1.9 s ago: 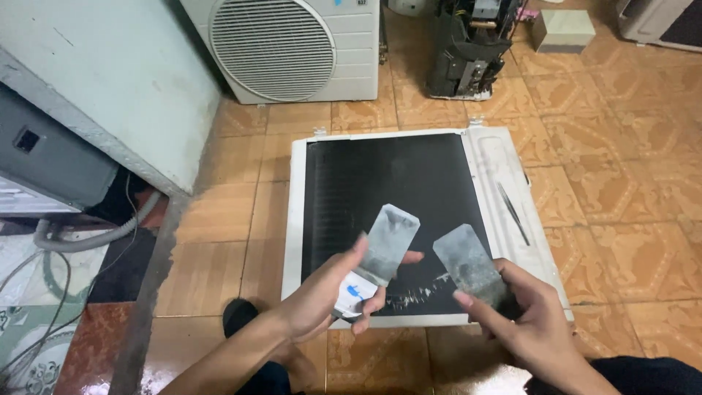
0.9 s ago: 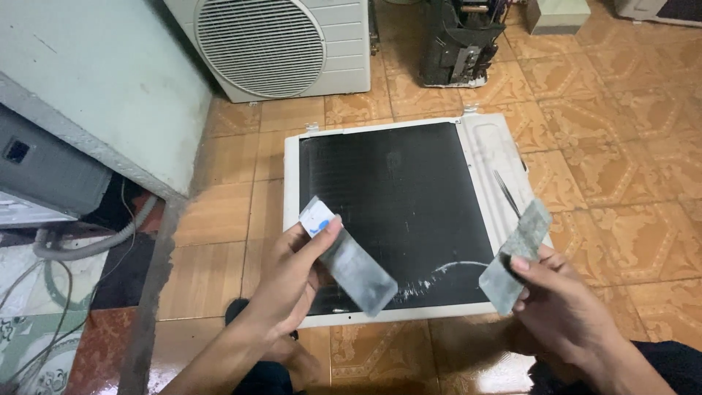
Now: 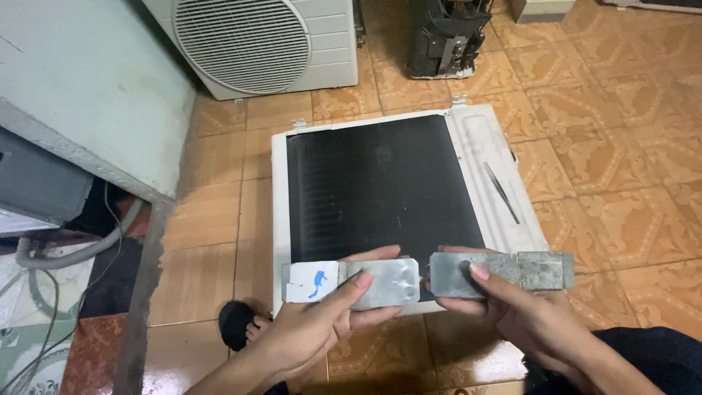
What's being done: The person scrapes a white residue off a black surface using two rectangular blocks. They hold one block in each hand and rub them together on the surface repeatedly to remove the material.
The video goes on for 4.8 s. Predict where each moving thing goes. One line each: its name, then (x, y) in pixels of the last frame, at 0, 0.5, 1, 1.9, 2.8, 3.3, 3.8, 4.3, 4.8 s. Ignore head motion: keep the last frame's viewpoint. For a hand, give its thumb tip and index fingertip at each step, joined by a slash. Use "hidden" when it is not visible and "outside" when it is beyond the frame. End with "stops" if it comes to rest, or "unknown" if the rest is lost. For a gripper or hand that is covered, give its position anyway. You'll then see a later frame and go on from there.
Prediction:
metal scraper blade with white and blue label: (351, 282) (353, 285) (348, 283) (349, 287) (347, 283) (345, 286) (351, 287) (345, 282) (328, 266)
plain gray metal scraper blade: (501, 273) (504, 276) (499, 293) (483, 309) (476, 305) (485, 298) (468, 306) (467, 302) (473, 300)
left hand: (364, 279)/(391, 256) (368, 287)/(388, 256) (368, 287)/(376, 264) (376, 291)/(373, 273) (366, 279)/(371, 269) (366, 282)/(368, 274) (366, 281)/(373, 271) (360, 272)/(367, 266) (343, 267)/(338, 259)
right hand: (481, 275)/(455, 258) (481, 276)/(450, 257) (472, 300)/(452, 277) (456, 315)/(444, 303) (449, 308)/(440, 299) (456, 303)/(453, 262) (444, 311)/(438, 285) (442, 304)/(441, 288) (452, 291)/(458, 278)

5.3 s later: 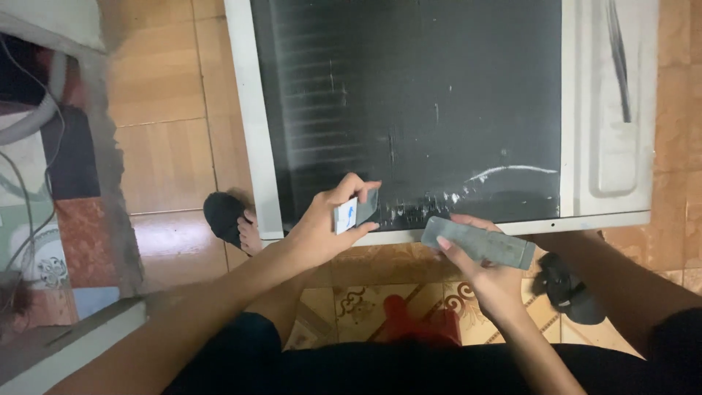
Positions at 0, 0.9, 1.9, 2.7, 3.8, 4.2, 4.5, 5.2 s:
metal scraper blade with white and blue label: (356, 211) (363, 212) (368, 214) (374, 218) (371, 219) (370, 221) (370, 221) (378, 222)
plain gray metal scraper blade: (478, 244) (486, 248) (480, 251) (431, 219) (415, 202) (415, 201) (412, 201) (407, 217)
left hand: (378, 225)/(366, 198) (383, 234)/(363, 204) (387, 232)/(376, 204) (390, 233)/(380, 204) (383, 229)/(376, 200) (380, 227)/(375, 201) (380, 226)/(376, 200) (372, 225)/(381, 203)
right hand: (432, 247)/(446, 227) (445, 258)/(463, 226) (435, 262)/(455, 229) (412, 235)/(410, 204) (396, 215)/(393, 182) (397, 214)/(391, 180) (395, 214)/(391, 183) (397, 222)/(382, 206)

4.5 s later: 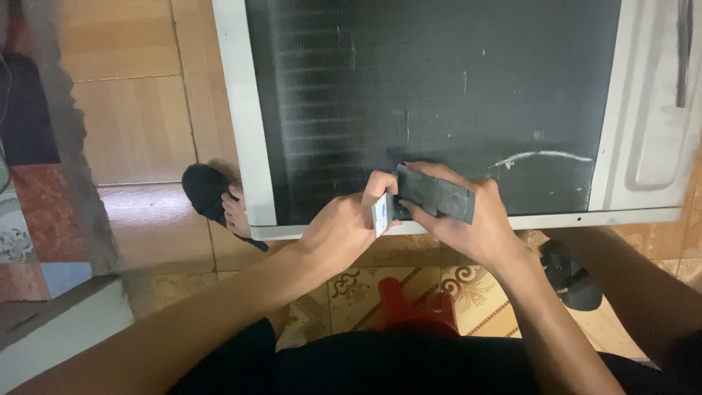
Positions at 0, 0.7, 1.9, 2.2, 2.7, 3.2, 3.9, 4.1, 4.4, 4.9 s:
metal scraper blade with white and blue label: (383, 212) (391, 212) (387, 221) (381, 222) (382, 226) (379, 216) (383, 216) stops
plain gray metal scraper blade: (433, 193) (426, 211) (445, 207) (448, 207) (467, 197) (459, 198) (444, 201) (442, 203) (443, 201) (438, 198)
left hand: (393, 217)/(391, 190) (384, 215)/(396, 192) (392, 219)/(405, 198) (390, 222)/(403, 199) (395, 227)/(403, 202) (390, 224)/(398, 194) (400, 220)/(400, 193) stops
right hand: (411, 207)/(411, 172) (415, 217)/(398, 198) (425, 209)/(411, 196) (429, 211)/(417, 195) (441, 200)/(439, 182) (435, 199)/(431, 184) (428, 203)/(417, 190) (428, 204)/(416, 190) (427, 203)/(414, 190) (424, 200)/(410, 185)

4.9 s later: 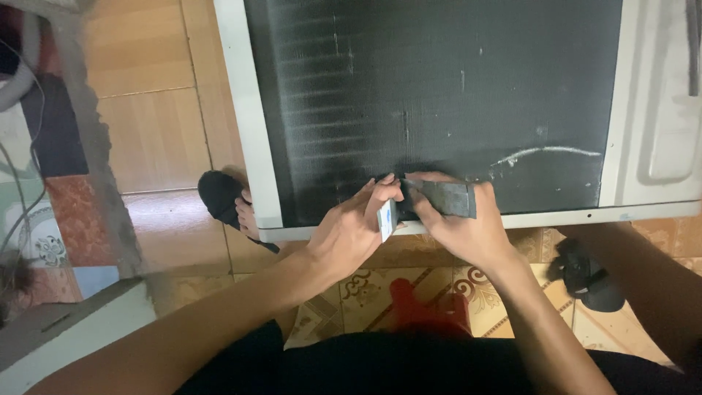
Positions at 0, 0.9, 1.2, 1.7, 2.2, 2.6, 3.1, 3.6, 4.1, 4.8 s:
plain gray metal scraper blade: (439, 197) (446, 198) (445, 198) (449, 194) (437, 197) (437, 198) (443, 191) (447, 196) (483, 188) (482, 189)
right hand: (424, 200)/(410, 185) (432, 200)/(415, 188) (432, 197)/(413, 185) (430, 199)/(417, 183) (421, 194)/(405, 182) (422, 199)/(405, 188) (423, 194)/(408, 180) (431, 200)/(416, 182) (452, 178)/(449, 163) (454, 179)/(448, 167)

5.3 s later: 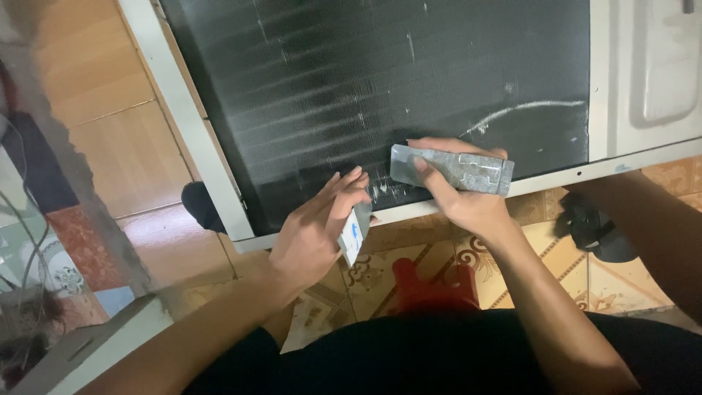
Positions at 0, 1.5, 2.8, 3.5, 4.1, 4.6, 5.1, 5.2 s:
metal scraper blade with white and blue label: (353, 230) (356, 227) (356, 222) (352, 213) (359, 211) stops
plain gray metal scraper blade: (451, 170) (446, 172) (445, 174) (412, 182) (391, 196) (400, 196) (412, 194) (413, 195)
left hand: (372, 222)/(368, 196) (362, 219)/(368, 195) (361, 210)/(365, 191) (360, 205)/(357, 180) (369, 210)/(357, 180) (365, 213)/(360, 180) (356, 214)/(363, 181) (355, 213)/(362, 179)
right hand: (421, 163)/(414, 152) (418, 165)/(410, 154) (416, 169)/(408, 156) (384, 172)/(379, 159) (377, 190)/(362, 181) (390, 198)/(366, 186) (392, 197)/(374, 185) (392, 197)/(374, 184)

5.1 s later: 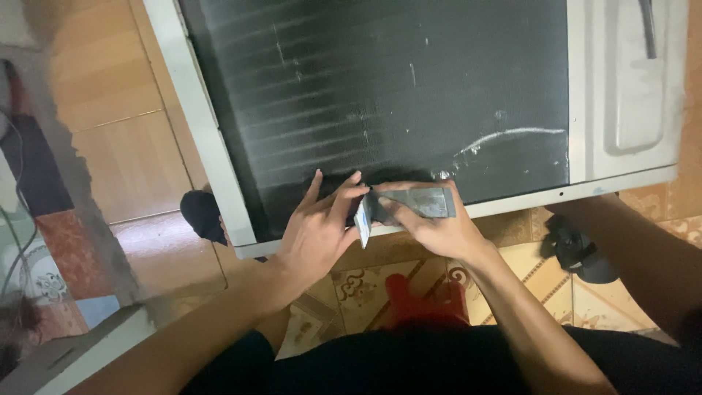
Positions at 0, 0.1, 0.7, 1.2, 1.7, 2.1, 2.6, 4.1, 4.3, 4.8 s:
metal scraper blade with white and blue label: (363, 218) (363, 218) (358, 218) (361, 219) (354, 220) (338, 220) (341, 211) (356, 208) (345, 213) (347, 214)
plain gray metal scraper blade: (412, 204) (413, 205) (413, 203) (411, 205) (431, 192) (436, 191) (434, 193) (427, 195) stops
right hand: (393, 207)/(375, 195) (393, 207)/(375, 194) (396, 203)/(380, 192) (396, 202)/(374, 193) (405, 193)/(394, 180) (407, 184)/(400, 171) (405, 188)/(400, 175) (405, 191)/(394, 181) stops

